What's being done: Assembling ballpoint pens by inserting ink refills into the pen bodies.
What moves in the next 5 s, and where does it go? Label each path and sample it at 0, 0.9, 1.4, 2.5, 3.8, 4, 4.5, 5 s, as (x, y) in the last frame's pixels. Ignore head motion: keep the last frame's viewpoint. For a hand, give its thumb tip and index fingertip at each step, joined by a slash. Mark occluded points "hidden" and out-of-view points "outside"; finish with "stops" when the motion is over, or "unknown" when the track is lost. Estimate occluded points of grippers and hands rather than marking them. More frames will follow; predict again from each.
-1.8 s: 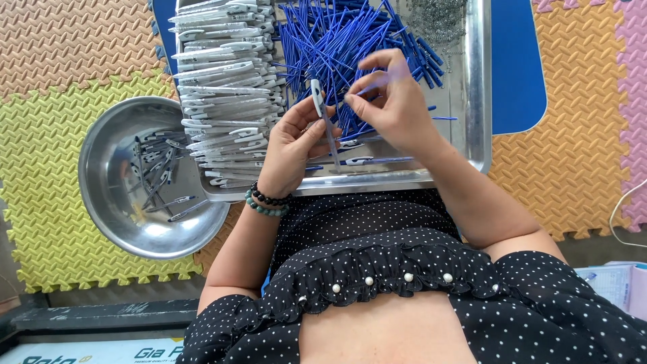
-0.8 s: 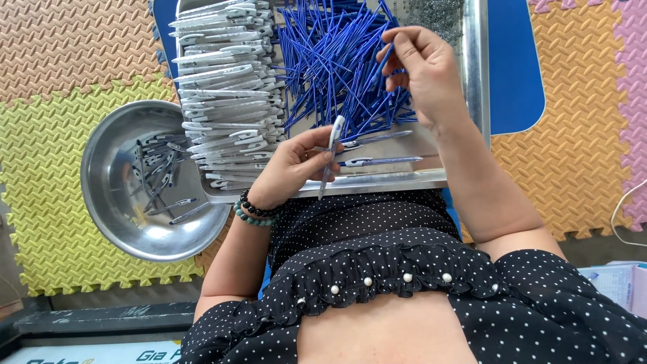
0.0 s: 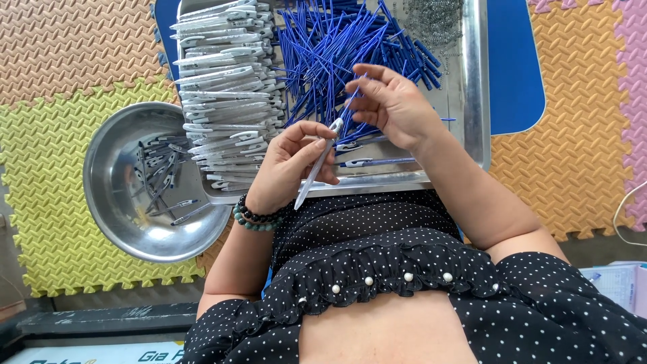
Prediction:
white pen body: (318, 164) (309, 157) (236, 68) hidden hidden hidden hidden hidden
white pen body: (349, 146) (349, 146) (349, 146) (372, 142) (339, 143) (338, 139) (337, 138) (337, 145)
blue ink refill: (352, 97) (360, 106) (406, 71) (445, 35) (370, 109) (372, 110) (364, 135) hidden
left hand: (322, 139)/(331, 131) (316, 135)/(325, 134) (247, 92)/(215, 49) (337, 147)/(338, 151) (320, 108)/(319, 104) (321, 110)/(320, 103) (321, 110)/(317, 103) (331, 118)/(335, 109)
right hand: (365, 80)/(357, 69) (368, 87)/(363, 96) (417, 50)/(410, 58) (451, 21)/(447, 18) (341, 130)/(349, 119) (340, 129)/(349, 120) (336, 129)/(341, 130) (348, 100)/(350, 77)

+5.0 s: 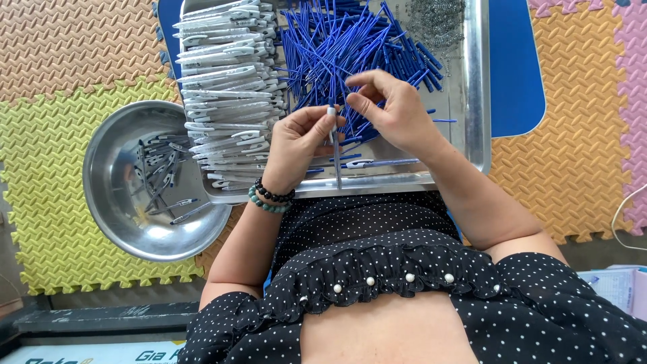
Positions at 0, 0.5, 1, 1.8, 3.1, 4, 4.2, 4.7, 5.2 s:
white pen body: (336, 147) (338, 149) (330, 151) (324, 158) (322, 171) (316, 160) (234, 58) hidden hidden
blue ink refill: hidden hidden hidden hidden (357, 109) (376, 81) (453, 27) (493, 5) (484, 7)
left hand: (330, 119)/(335, 110) (341, 135)/(345, 119) (336, 136)/(341, 116) (325, 135)/(336, 119) (327, 136)/(338, 130) (308, 124)/(315, 102) (239, 76)/(234, 53) (259, 77)/(259, 56) (356, 168)/(353, 163)
right hand: (347, 102)/(350, 78) (351, 94)/(351, 100) (353, 85)/(360, 95) (367, 79)/(365, 74) (366, 94)/(357, 97) (376, 81)/(369, 82) (434, 36)/(431, 33) (476, 9)/(470, 9) (460, 24)/(467, 9)

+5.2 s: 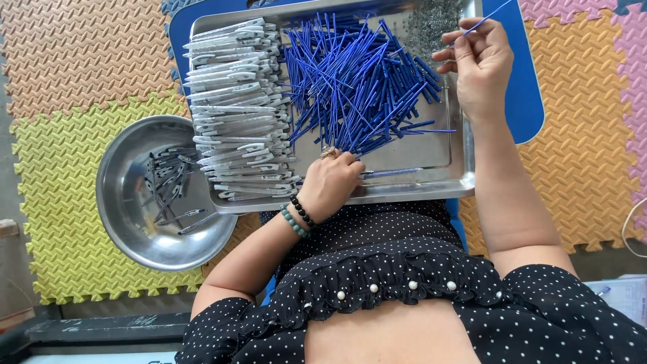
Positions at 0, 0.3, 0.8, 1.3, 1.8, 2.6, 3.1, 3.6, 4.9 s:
white pen body: (384, 173) (361, 158) (331, 143) (334, 144) (333, 143) (338, 164) (328, 172) (327, 174) (221, 75)
blue ink refill: (479, 23) (448, 46) (376, 121) (376, 127) (361, 145) hidden hidden hidden hidden
blue ink refill: hidden hidden hidden hidden hidden hidden hidden (362, 108) (481, 23)
blue pen plunger: hidden hidden (314, 102) (320, 104) (317, 101) (350, 118) hidden hidden hidden
left hand: (357, 178)/(354, 173) (351, 162)/(352, 149) (312, 119)/(322, 100) (319, 122)/(327, 102) (319, 122)/(321, 102) (339, 145)/(347, 135) (327, 142)/(335, 127) (330, 140)/(340, 133) (233, 86)/(240, 77)
right hand: (456, 39)/(463, 25) (412, 72)/(418, 64) (340, 136)/(347, 130) (338, 139)/(345, 132) (335, 136)/(333, 126) (352, 107)/(350, 111) (372, 90)/(369, 81) (379, 81)/(366, 87) (481, 16)/(476, 20)

